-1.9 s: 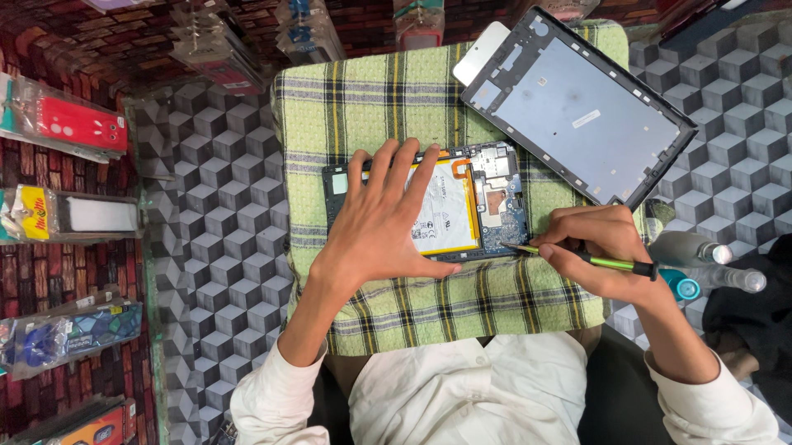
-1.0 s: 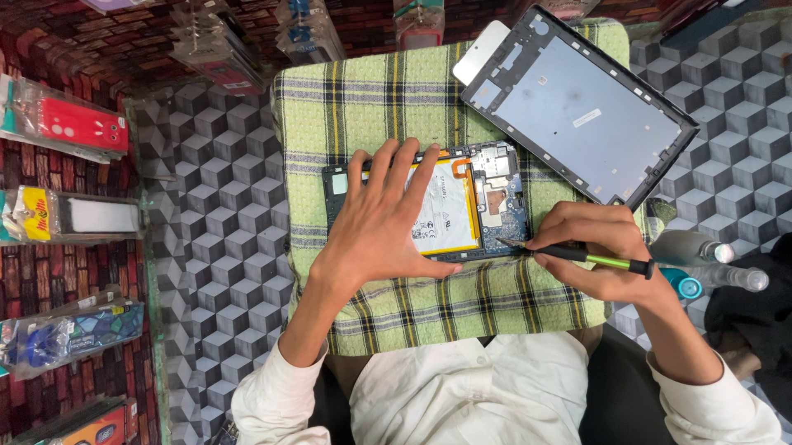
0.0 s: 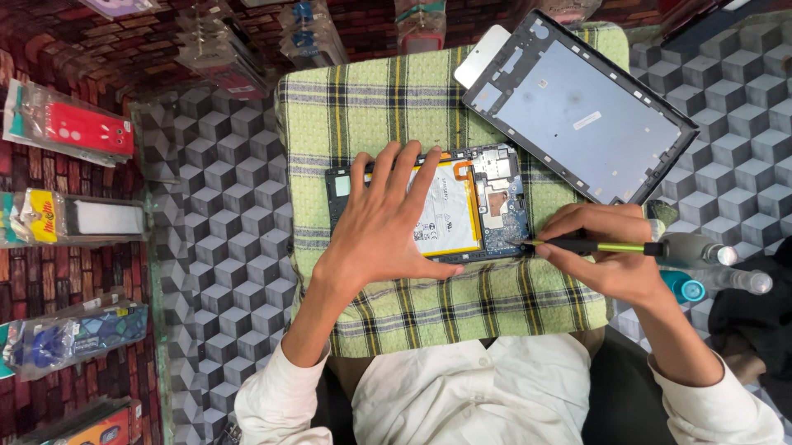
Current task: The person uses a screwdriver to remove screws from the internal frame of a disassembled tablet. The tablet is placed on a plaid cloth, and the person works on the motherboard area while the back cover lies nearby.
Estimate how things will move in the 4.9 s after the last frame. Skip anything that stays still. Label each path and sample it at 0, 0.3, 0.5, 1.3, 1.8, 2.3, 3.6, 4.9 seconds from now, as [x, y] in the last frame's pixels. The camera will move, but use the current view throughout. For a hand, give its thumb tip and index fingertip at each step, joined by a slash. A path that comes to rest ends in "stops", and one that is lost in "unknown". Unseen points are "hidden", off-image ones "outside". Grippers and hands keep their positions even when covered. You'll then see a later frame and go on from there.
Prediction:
green and black precision screwdriver: [592, 246] [589, 247] [597, 241] [584, 253] [582, 254] [580, 258] [588, 257] [593, 254]

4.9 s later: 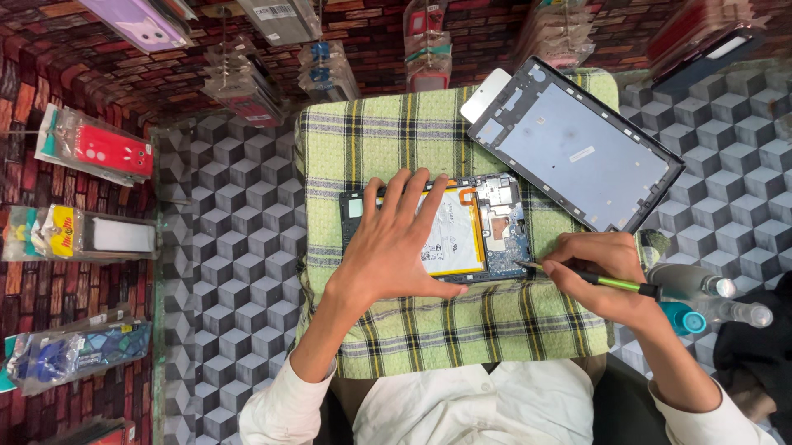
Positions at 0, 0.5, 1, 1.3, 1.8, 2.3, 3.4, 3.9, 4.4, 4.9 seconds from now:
green and black precision screwdriver: [592, 278] [591, 278] [592, 278] [592, 278] [583, 282] [577, 281] [570, 280] [573, 280] [577, 275] [570, 276]
right hand: [549, 266]/[554, 267] [550, 263]/[555, 264] [550, 265]/[555, 266] [549, 266]/[553, 266] [540, 272]/[538, 263] [538, 278]/[530, 263] [531, 278]/[530, 262] [532, 277]/[531, 262] [532, 270]/[533, 254] [531, 270]/[529, 256]

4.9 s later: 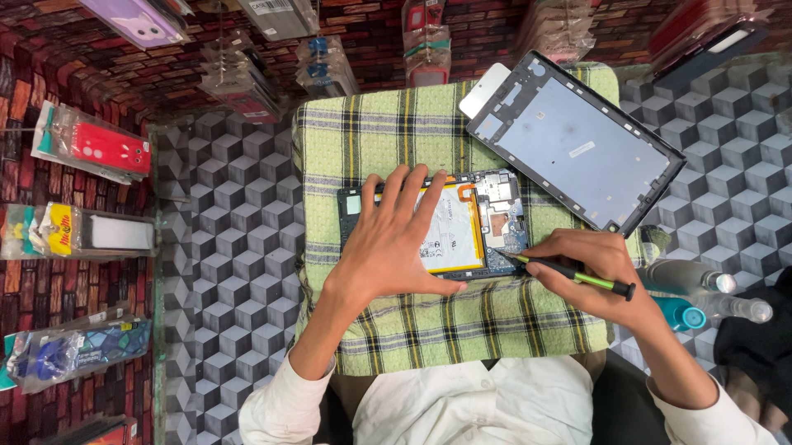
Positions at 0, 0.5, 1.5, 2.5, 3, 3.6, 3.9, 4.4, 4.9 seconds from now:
green and black precision screwdriver: [568, 273] [574, 271] [575, 268] [583, 272] [588, 275] stops
right hand: [529, 267]/[527, 254] [538, 268]/[535, 256] [540, 255]/[537, 246] [541, 247]/[537, 238] [547, 255]/[545, 246] [555, 261]/[553, 254] [556, 259]/[554, 253] [553, 261]/[550, 258] [552, 261]/[548, 258]

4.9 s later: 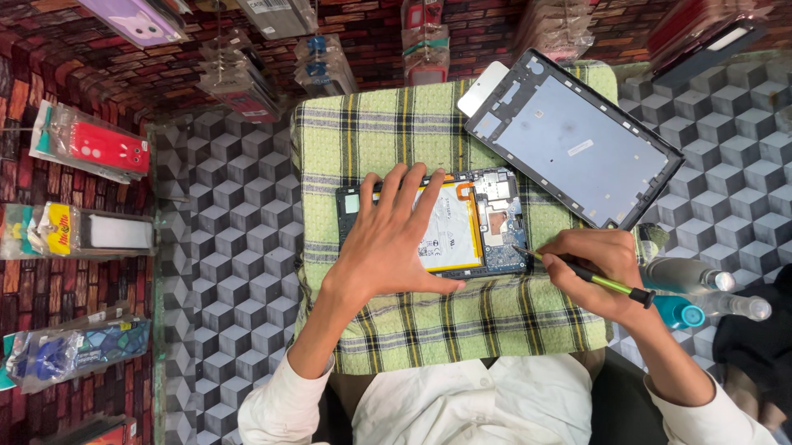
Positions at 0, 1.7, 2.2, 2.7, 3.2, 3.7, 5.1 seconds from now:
green and black precision screwdriver: [587, 274] [575, 276] [574, 276] [576, 258] [589, 247] [587, 251] [596, 238]
right hand: [551, 260]/[547, 256] [540, 262]/[535, 253] [535, 274]/[538, 261] [534, 263]/[531, 246] [549, 245]/[548, 240] [544, 246]/[547, 242] [561, 244]/[651, 200]

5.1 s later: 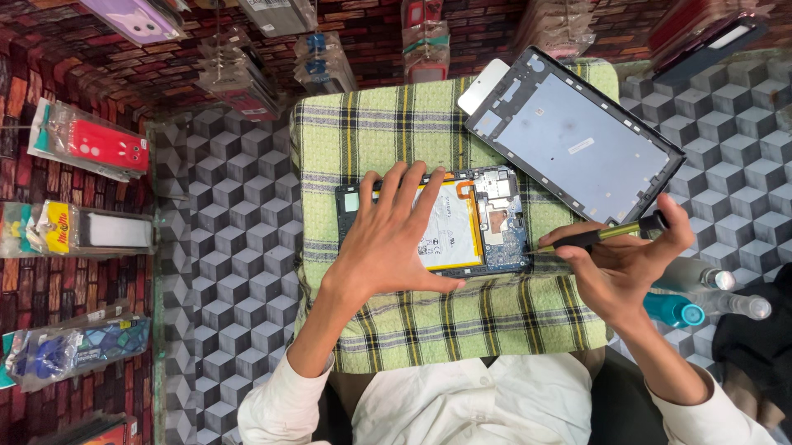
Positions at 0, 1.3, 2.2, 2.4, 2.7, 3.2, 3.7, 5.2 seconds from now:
green and black precision screwdriver: [595, 236] [591, 235] [590, 235] [589, 235] [585, 239] [577, 240] [570, 231] [569, 235]
right hand: [561, 242]/[651, 197] [557, 244]/[637, 205] [559, 241]/[632, 210] [558, 241]/[628, 213] [556, 246]/[620, 220] [546, 246]/[607, 224] [542, 241]/[602, 212] [542, 245]/[597, 214]

